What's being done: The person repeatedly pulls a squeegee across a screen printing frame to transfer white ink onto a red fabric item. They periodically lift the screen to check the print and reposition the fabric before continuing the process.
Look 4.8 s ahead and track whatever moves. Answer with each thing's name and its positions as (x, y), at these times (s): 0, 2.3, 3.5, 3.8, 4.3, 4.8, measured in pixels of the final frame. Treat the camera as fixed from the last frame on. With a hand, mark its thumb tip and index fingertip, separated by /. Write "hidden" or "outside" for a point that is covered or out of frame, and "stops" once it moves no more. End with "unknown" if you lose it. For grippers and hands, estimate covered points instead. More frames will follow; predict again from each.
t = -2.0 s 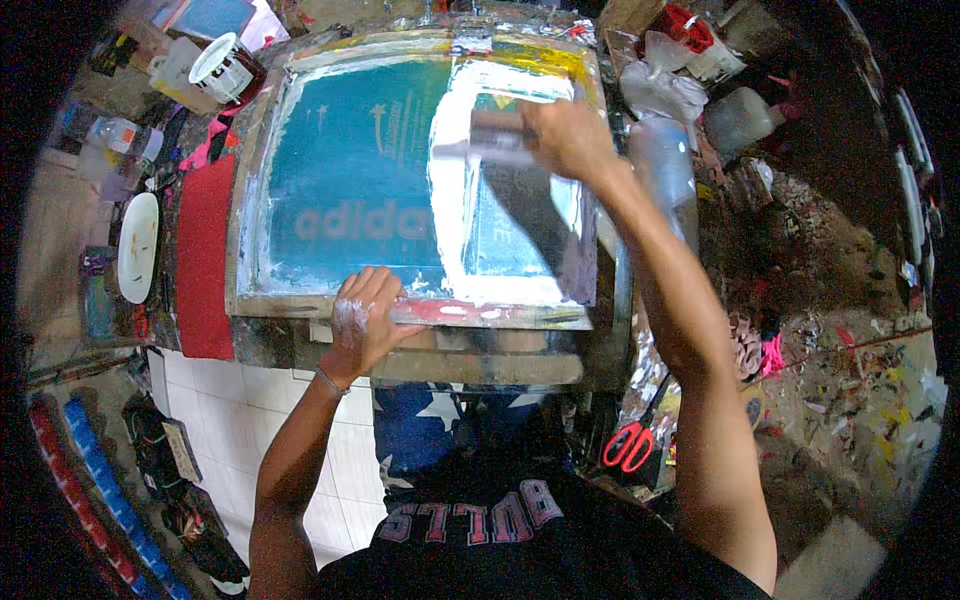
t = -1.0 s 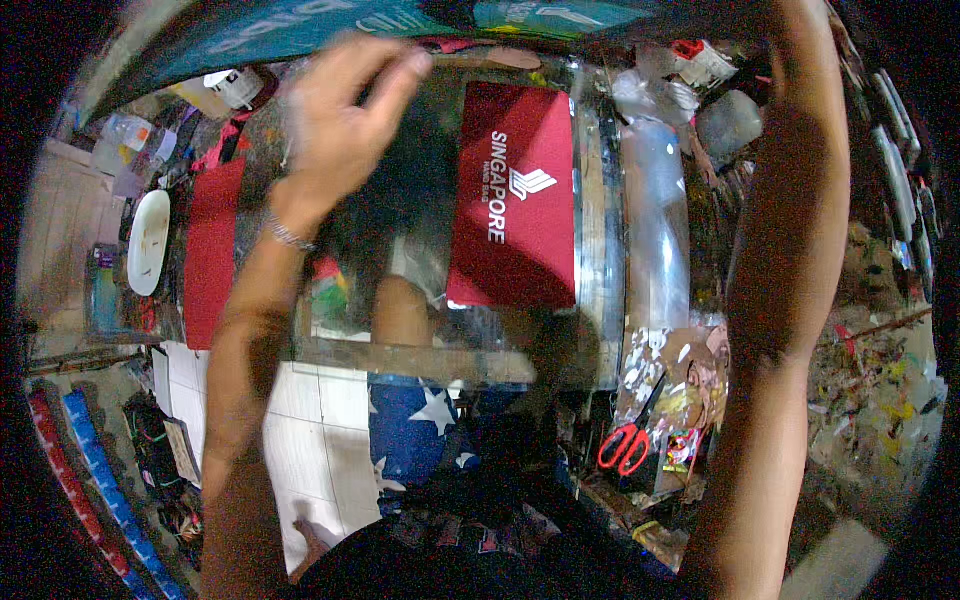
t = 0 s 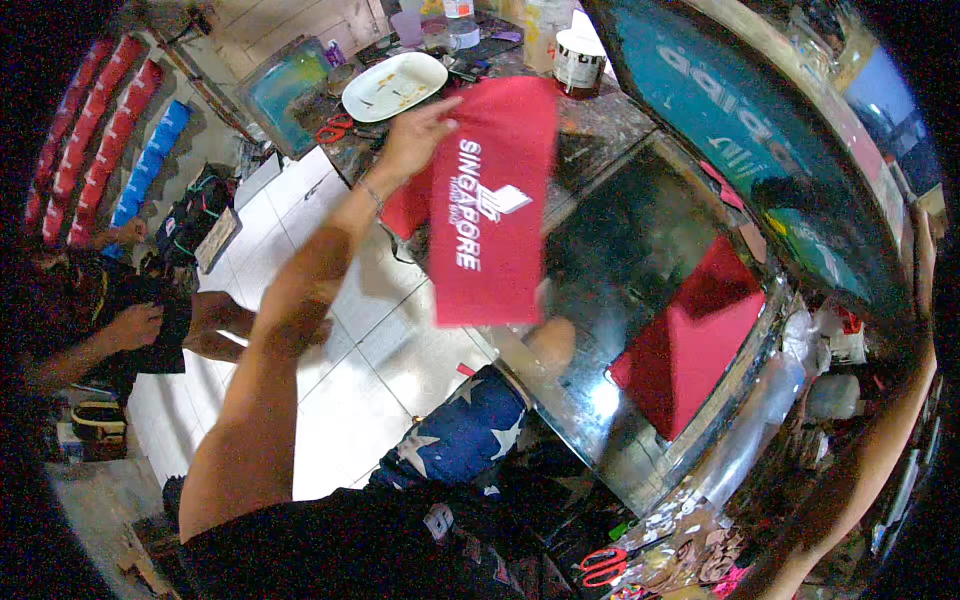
wooden screen printing frame with teal mesh: (758, 150) (779, 226) (639, 269) (637, 269) (645, 271) (639, 264)
wooden squeegee: hidden hidden (702, 315) (743, 255) (658, 378) (740, 236)
left hand: (460, 126)/(464, 103) (707, 204)/(753, 104) (552, 356)/(568, 327) stops
right hand: (914, 215)/(919, 222) (876, 243)/(885, 253) (709, 335)/(715, 320) (752, 265)/(755, 257) (674, 386)/(679, 375) (744, 252)/(750, 241)

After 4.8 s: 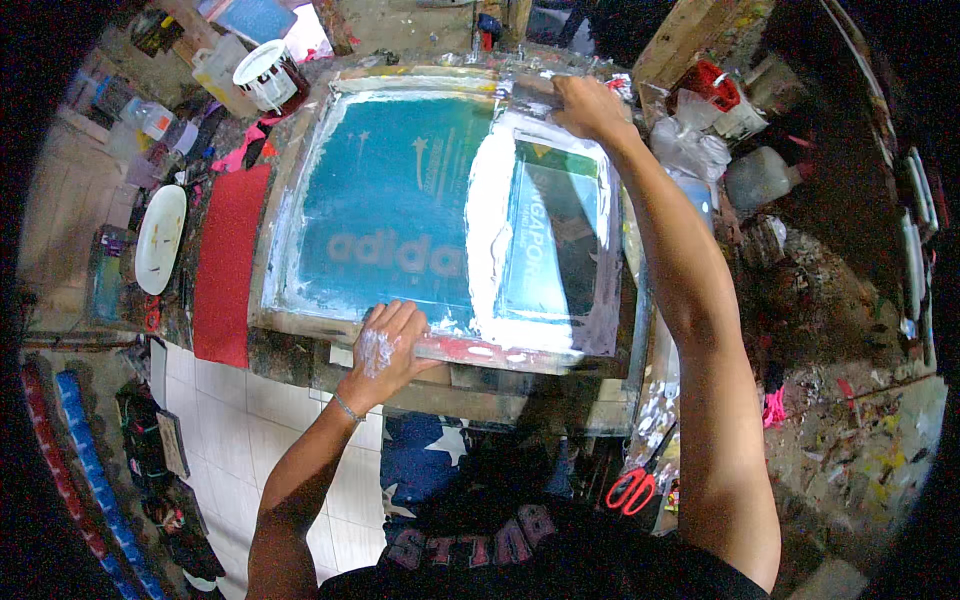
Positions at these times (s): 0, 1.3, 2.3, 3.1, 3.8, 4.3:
wooden squeegee: (543, 97) (540, 288) (560, 227) (548, 270) (555, 147) (541, 248)
left hand: (429, 359)/(419, 328) (430, 353)/(416, 324) (435, 350)/(421, 322) (440, 342)/(422, 315) (433, 352)/(420, 322) (434, 348)/(421, 317)
right hand: (558, 110)/(559, 94) (564, 294)/(569, 278) (579, 235)/(579, 225) (570, 274)/(571, 263) (572, 156)/(570, 135) (559, 244)/(556, 233)

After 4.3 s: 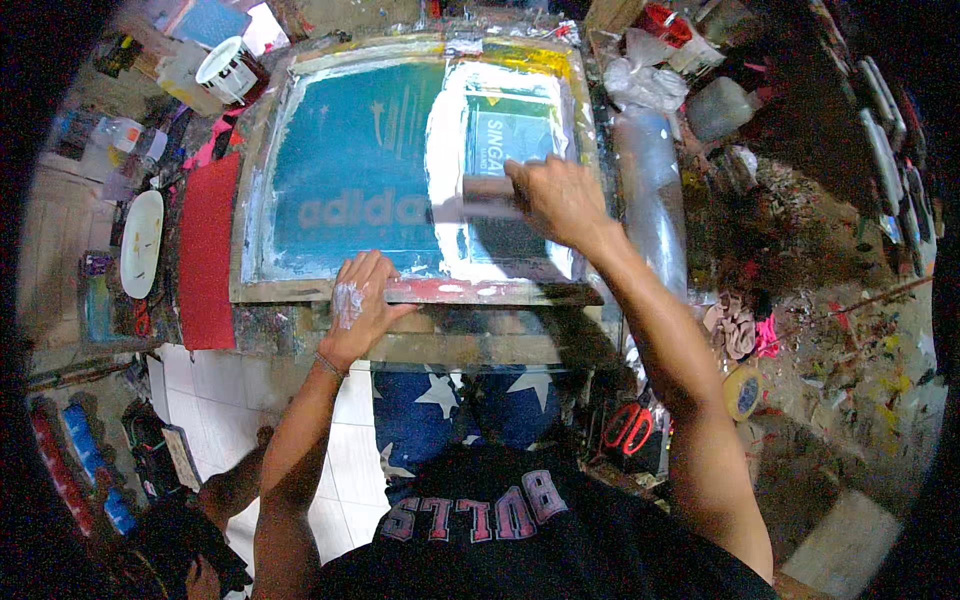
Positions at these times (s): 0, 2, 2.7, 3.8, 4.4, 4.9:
wooden screen printing frame with teal mesh: (417, 169) outside outside hidden hidden outside
red fabric bag: hidden (259, 205) (210, 292) hidden hidden hidden
left hand: (409, 308)/(391, 277) (184, 204)/(166, 182) (432, 260)/(418, 193) (459, 280)/(448, 199) (470, 275)/(466, 201) (452, 235)/(453, 195)

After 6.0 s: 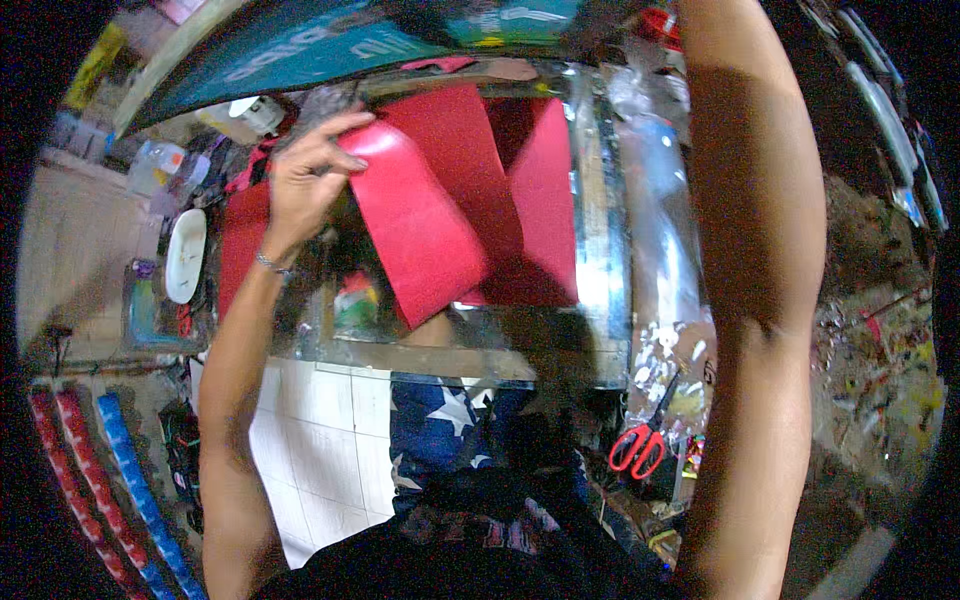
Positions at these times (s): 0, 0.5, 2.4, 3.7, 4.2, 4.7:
red fabric bag: (432, 202) (401, 212) (519, 199) (520, 201) (522, 202) (514, 199)
left hand: (352, 167)/(358, 167) (327, 186)/(327, 178) (549, 260)/(553, 197) (481, 284)/(474, 208) (482, 281)/(472, 210) (463, 231)/(417, 145)

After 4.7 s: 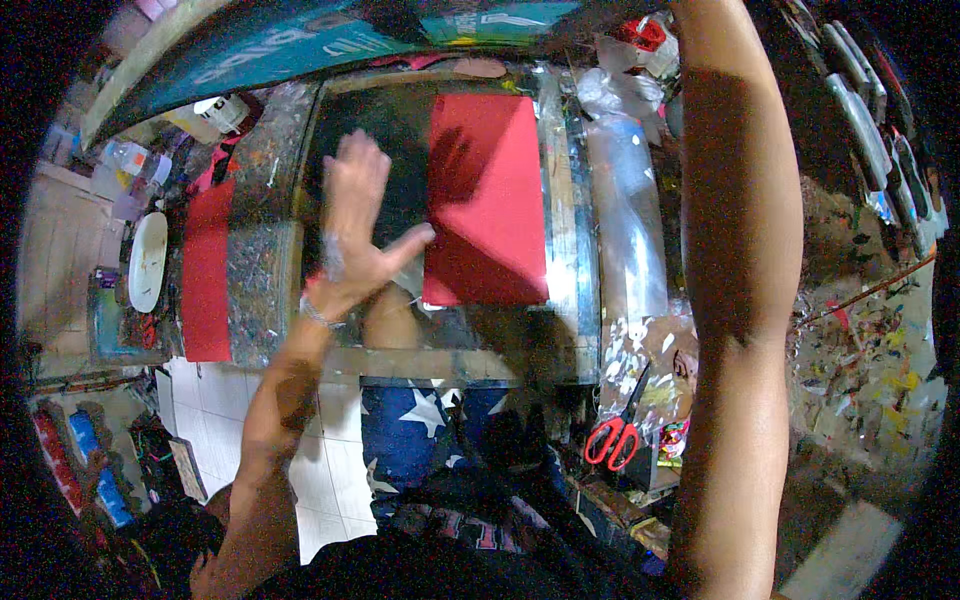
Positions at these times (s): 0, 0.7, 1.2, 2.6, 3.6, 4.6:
wooden screen printing frame with teal mesh: (367, 36) (392, 194) (388, 195) (392, 196) stops
wooden squeegee: hidden (474, 222) (482, 275) (480, 116) (477, 244) (481, 249)
left hand: (431, 233)/(386, 144) (382, 319)/(369, 287) (384, 320)/(372, 283) (383, 330)/(367, 301) stops
right hand: outside (486, 234)/(493, 214) (506, 276)/(502, 259) (497, 114)/(496, 100) (500, 241)/(492, 228) (506, 246)/(500, 238)

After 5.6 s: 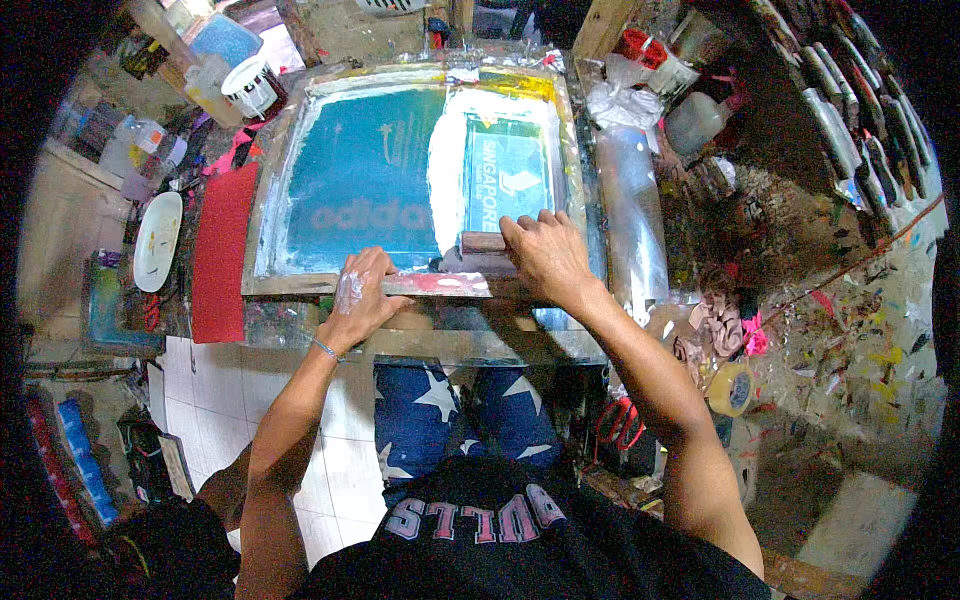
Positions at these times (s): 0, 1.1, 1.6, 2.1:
wooden screen printing frame with teal mesh: (418, 177) hidden hidden (438, 12)
red fabric bag: hidden (500, 205) (489, 177) (235, 267)
left hand: (405, 301)/(390, 275) (475, 129)/(478, 109) (427, 112)/(428, 97) (169, 257)/(160, 248)

